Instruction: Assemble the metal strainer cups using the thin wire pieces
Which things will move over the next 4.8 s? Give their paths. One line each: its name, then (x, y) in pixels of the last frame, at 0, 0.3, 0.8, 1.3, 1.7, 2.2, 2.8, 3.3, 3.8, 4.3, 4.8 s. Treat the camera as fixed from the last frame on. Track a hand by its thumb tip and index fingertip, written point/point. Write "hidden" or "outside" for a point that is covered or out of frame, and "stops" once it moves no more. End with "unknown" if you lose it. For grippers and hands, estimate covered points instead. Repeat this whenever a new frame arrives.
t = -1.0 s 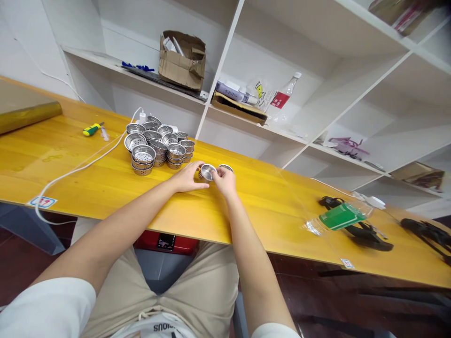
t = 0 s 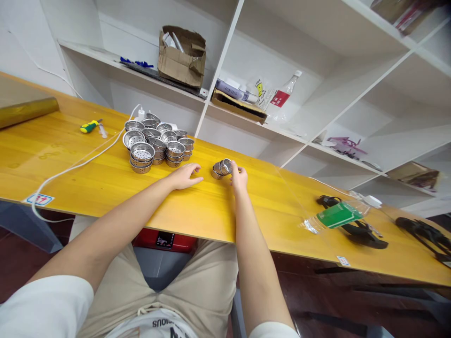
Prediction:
metal strainer cup: (227, 166) (226, 166) (211, 169) (210, 169) (209, 169) (207, 169) (206, 169) (205, 167) (198, 159) (193, 153) (193, 153)
metal strainer cup: (221, 169) (219, 167) (205, 171) (204, 171) (203, 172) (202, 172) (201, 172) (202, 170) (195, 163) (191, 159) (191, 159)
metal strainer cup: (218, 172) (216, 170) (200, 173) (198, 173) (198, 173) (198, 174) (197, 175) (199, 172) (192, 168) (190, 164) (190, 164)
left hand: (203, 180)/(201, 171) (203, 180)/(201, 171) (204, 183)/(203, 162) (204, 183)/(204, 164) (204, 184)/(205, 165) (206, 186)/(204, 166) (208, 186)/(203, 166) (205, 183)/(197, 160) (211, 189)/(213, 185) (208, 181)/(204, 180) (198, 187)/(195, 192)
right hand: (230, 162)/(232, 167) (215, 166)/(231, 163) (207, 179)/(216, 158) (207, 170)/(208, 162) (205, 173)/(207, 161) (207, 168)/(210, 159) (206, 168)/(201, 170) (197, 177)/(209, 160) (192, 171)/(204, 154) (199, 162)/(208, 157) (210, 177)/(211, 180)

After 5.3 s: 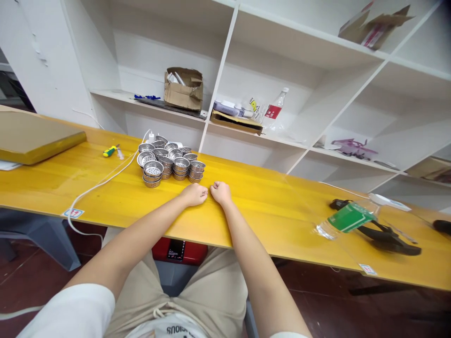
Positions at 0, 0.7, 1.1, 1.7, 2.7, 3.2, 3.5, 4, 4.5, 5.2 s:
metal strainer cup: (198, 166) (198, 166) (197, 166) (201, 169) (209, 176) (207, 178) (215, 175) (198, 180) (198, 185) (199, 188)
metal strainer cup: (197, 172) (197, 172) (197, 171) (199, 172) (205, 177) (206, 178) stops
metal strainer cup: (195, 177) (195, 177) (197, 174) (198, 175) (202, 177) (223, 183) stops
left hand: (204, 196)/(202, 200) (199, 184)/(193, 189) (193, 178)/(189, 181) (197, 182)/(193, 186) (195, 181)/(193, 184) (199, 186)/(197, 188) (198, 189)/(201, 187) (195, 168)/(204, 176) (200, 185)/(203, 182) (205, 185)/(204, 185)
right hand: (213, 188)/(215, 191) (208, 186)/(211, 185) (191, 178)/(204, 164) unknown

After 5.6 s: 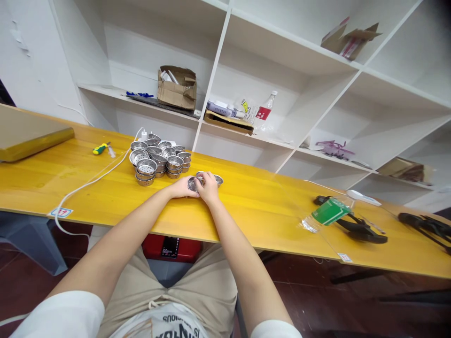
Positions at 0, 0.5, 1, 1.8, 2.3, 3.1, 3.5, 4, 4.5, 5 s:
left hand: (199, 197)/(198, 183) (198, 196)/(198, 182) (199, 195)/(201, 174) (200, 191)/(196, 177) (194, 194)/(197, 177) (199, 190)/(198, 173) (198, 189)/(197, 173) (197, 187)/(196, 169) stops
right hand: (197, 179)/(197, 178) (192, 184)/(200, 187) (193, 179)/(203, 188) (214, 164)/(214, 179) (202, 171)/(200, 179) (199, 172)/(197, 180) (199, 173)/(199, 180) (201, 175)/(199, 181) (198, 175)/(199, 185) (194, 178)/(196, 186)

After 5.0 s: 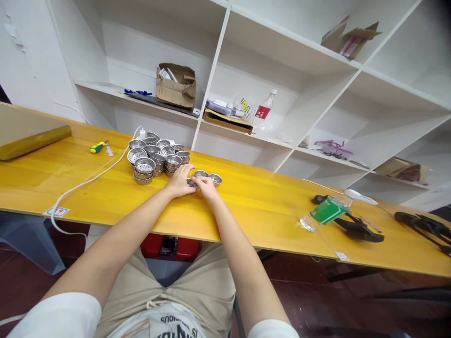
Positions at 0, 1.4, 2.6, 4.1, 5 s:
metal strainer cup: (202, 176) (202, 176) (201, 177) (193, 174) (195, 177)

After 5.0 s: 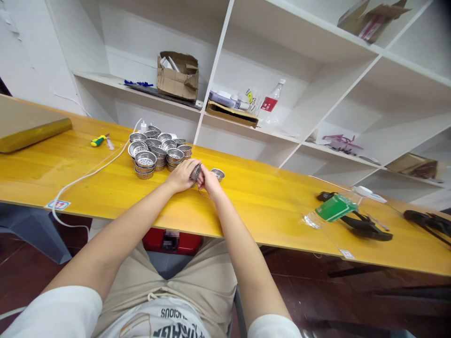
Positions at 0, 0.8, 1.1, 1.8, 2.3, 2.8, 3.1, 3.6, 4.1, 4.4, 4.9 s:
thin curved wire piece: hidden (209, 177) (208, 177) hidden hidden hidden hidden hidden (203, 197) stops
left hand: (194, 179)/(201, 162) (198, 174)/(191, 153) (199, 181)/(194, 166) (199, 176)/(197, 168) stops
right hand: (200, 160)/(203, 179) (226, 156)/(219, 174) (223, 157)/(218, 173) (204, 165)/(204, 177) (199, 172)/(198, 179) (200, 183)/(204, 183) (205, 184)/(203, 186) (199, 184)/(204, 186) (201, 184)/(203, 191) (171, 301)/(174, 289) (171, 307)/(167, 302)

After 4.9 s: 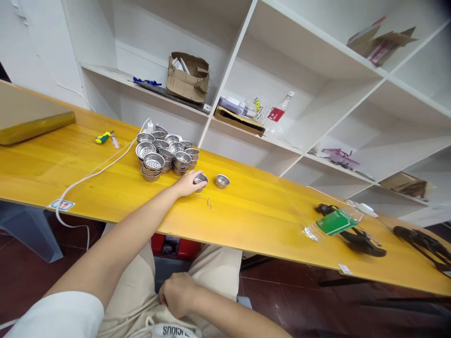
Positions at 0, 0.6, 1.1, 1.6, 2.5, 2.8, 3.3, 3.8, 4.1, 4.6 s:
metal strainer cup: (222, 181) (220, 177) (215, 166) (204, 172) (206, 174) (207, 171) (201, 167) (201, 173) stops
thin curved wire piece: hidden hidden hidden hidden hidden (213, 178) (220, 178) (213, 179) (213, 186) (212, 190)
left hand: (206, 182)/(204, 172) (204, 178)/(203, 169) (205, 184)/(209, 167) (202, 176)/(206, 162) (204, 180)/(213, 164) (205, 178)/(211, 161) (204, 173)/(201, 158) (205, 179)/(203, 170) (206, 178)/(202, 162) (207, 178)/(201, 166)
right hand: (172, 315)/(168, 309) (214, 176)/(218, 176) (214, 175)/(209, 168) (202, 181)/(207, 179) (213, 164)/(219, 179) (219, 163)/(223, 177) (227, 166)/(224, 170) (215, 174)/(211, 178) (213, 181)/(210, 185) (213, 186)/(209, 187)

